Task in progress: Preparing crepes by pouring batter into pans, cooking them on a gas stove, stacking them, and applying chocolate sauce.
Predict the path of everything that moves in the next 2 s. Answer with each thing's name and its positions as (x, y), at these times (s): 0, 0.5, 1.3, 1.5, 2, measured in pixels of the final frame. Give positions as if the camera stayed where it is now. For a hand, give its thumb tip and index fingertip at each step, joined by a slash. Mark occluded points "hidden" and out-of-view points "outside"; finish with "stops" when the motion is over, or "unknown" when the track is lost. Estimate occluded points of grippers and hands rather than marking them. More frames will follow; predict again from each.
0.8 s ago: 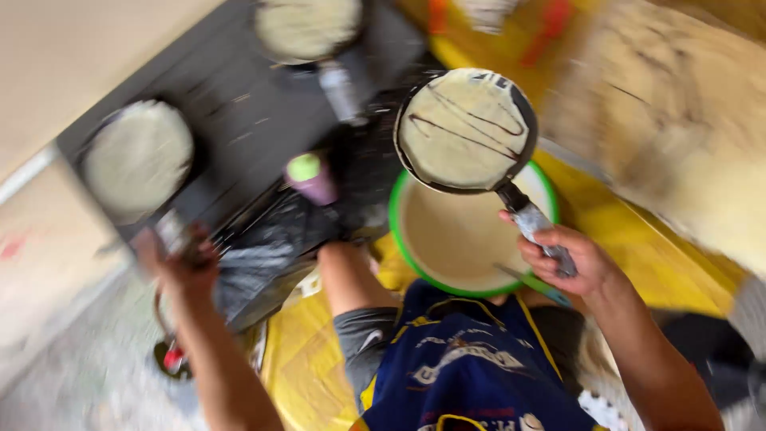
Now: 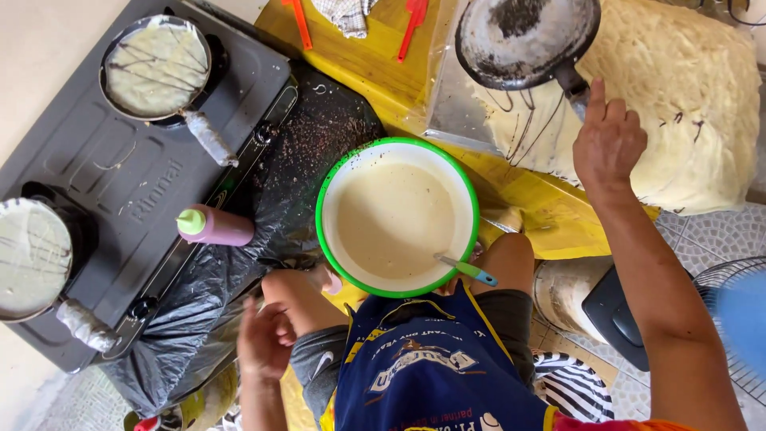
black frying pan with wrapped handle: (527, 36) (270, 144) (246, 275) (341, 245) (365, 232)
purple squeeze bottle with green cap: (218, 226) (218, 226) (301, 239) (389, 259) (456, 261)
left hand: (252, 304)/(286, 309) (373, 278)/(347, 245) (288, 360)/(295, 371) (342, 330)/(344, 344) (362, 316)/(361, 329)
right hand: (612, 118)/(597, 80) (367, 233)/(370, 250) (294, 267)/(293, 213) (381, 281)/(376, 239) (434, 275)/(438, 234)

